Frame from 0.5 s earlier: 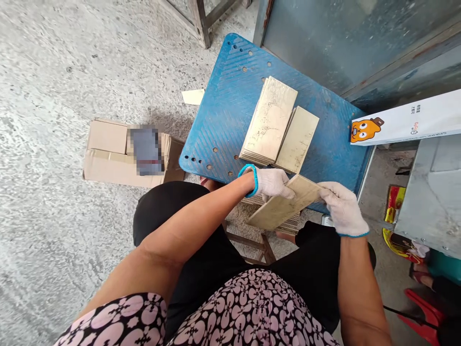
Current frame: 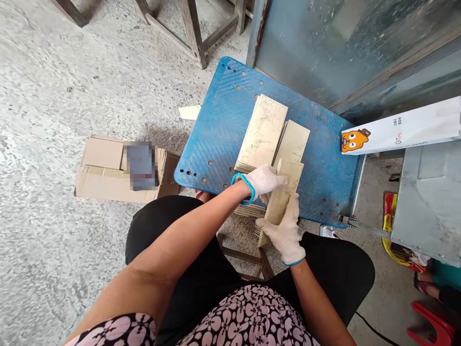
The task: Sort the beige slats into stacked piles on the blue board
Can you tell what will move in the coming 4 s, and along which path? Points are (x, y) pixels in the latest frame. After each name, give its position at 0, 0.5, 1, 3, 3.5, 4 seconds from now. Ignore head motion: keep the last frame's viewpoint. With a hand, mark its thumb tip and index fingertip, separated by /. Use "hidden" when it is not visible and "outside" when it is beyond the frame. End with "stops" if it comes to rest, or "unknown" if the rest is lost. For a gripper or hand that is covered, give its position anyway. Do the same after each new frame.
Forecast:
beige slat: (281, 200) (300, 173) (294, 150) (290, 149) stops
left hand: (287, 185)/(280, 190) (289, 193)/(280, 194) (276, 217)/(273, 210) (242, 215)/(239, 210) (247, 214)/(241, 208) (244, 218)/(237, 207)
right hand: (258, 221)/(294, 196) (284, 181)/(310, 171) (277, 158)/(305, 147) unknown

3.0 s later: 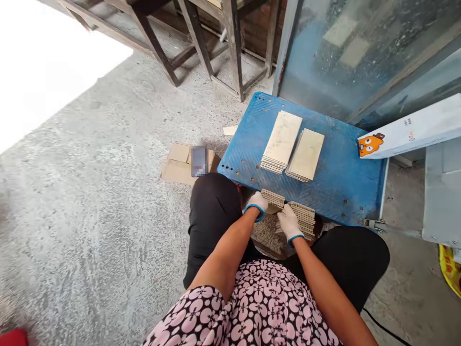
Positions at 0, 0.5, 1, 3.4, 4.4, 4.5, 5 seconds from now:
beige slat: hidden hidden hidden (308, 180) (305, 148) stops
left hand: (264, 201)/(262, 199) (268, 201)/(264, 197) (266, 205)/(261, 197) (295, 167)/(287, 172) (284, 192)/(283, 190) (284, 193)/(283, 191) (282, 184)/(281, 181)

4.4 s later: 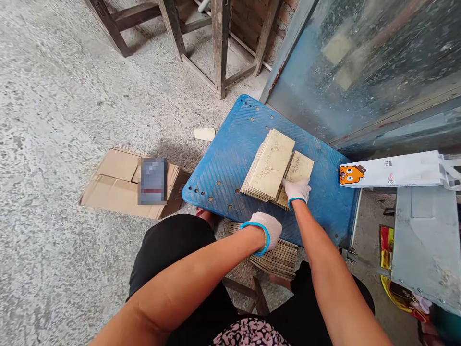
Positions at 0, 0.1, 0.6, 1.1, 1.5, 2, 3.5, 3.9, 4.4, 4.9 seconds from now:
beige slat: hidden hidden hidden hidden hidden hidden (298, 210) (303, 186) (298, 178) (297, 180)
left hand: (274, 242)/(271, 234) (274, 243)/(271, 235) (273, 231)/(269, 222) (272, 233)/(268, 224) (270, 237)/(268, 227) unknown
right hand: (280, 181)/(306, 181) (280, 181)/(307, 180) (293, 217)/(291, 216) (261, 255)/(263, 240) (258, 260)/(260, 250) (259, 256)/(254, 254) (278, 219)/(309, 205) (289, 192)/(311, 185) (281, 183)/(306, 179) (308, 179)/(317, 180)

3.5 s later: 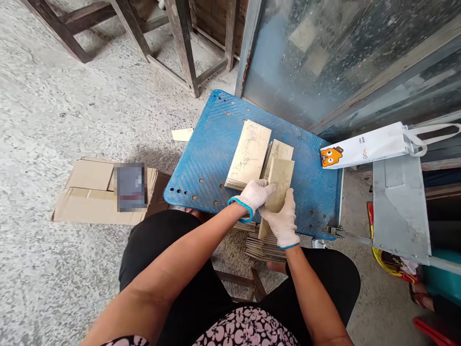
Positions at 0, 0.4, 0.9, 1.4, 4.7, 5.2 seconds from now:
beige slat: (277, 194) (283, 172) (278, 165) stops
beige slat: hidden hidden hidden hidden (273, 248) (310, 195)
left hand: (276, 186)/(276, 193) (273, 220)/(269, 213) (257, 227)/(257, 223) (253, 223)/(253, 218) (265, 219)/(253, 216) (302, 212)/(295, 195)
right hand: (261, 206)/(290, 189) (271, 179)/(292, 171) (263, 172)/(287, 166) (287, 165)/(298, 165) unknown

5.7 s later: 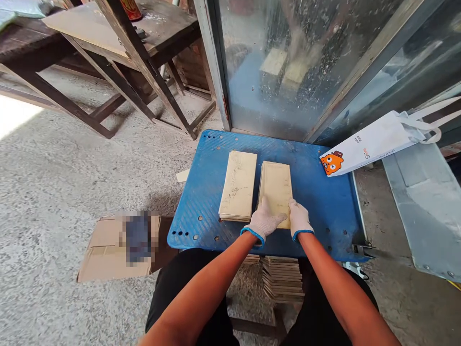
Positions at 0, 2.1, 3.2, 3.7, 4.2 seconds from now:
beige slat: hidden hidden (249, 277) (243, 271) (273, 222)
left hand: (285, 216)/(270, 198) (250, 286)/(257, 265) (239, 293)/(242, 287) (229, 276)/(228, 276) (263, 197)/(263, 195)
right hand: (290, 199)/(285, 205) (308, 197)/(305, 204) (303, 203)/(300, 207) (263, 273)/(260, 256) (287, 212)/(278, 215)

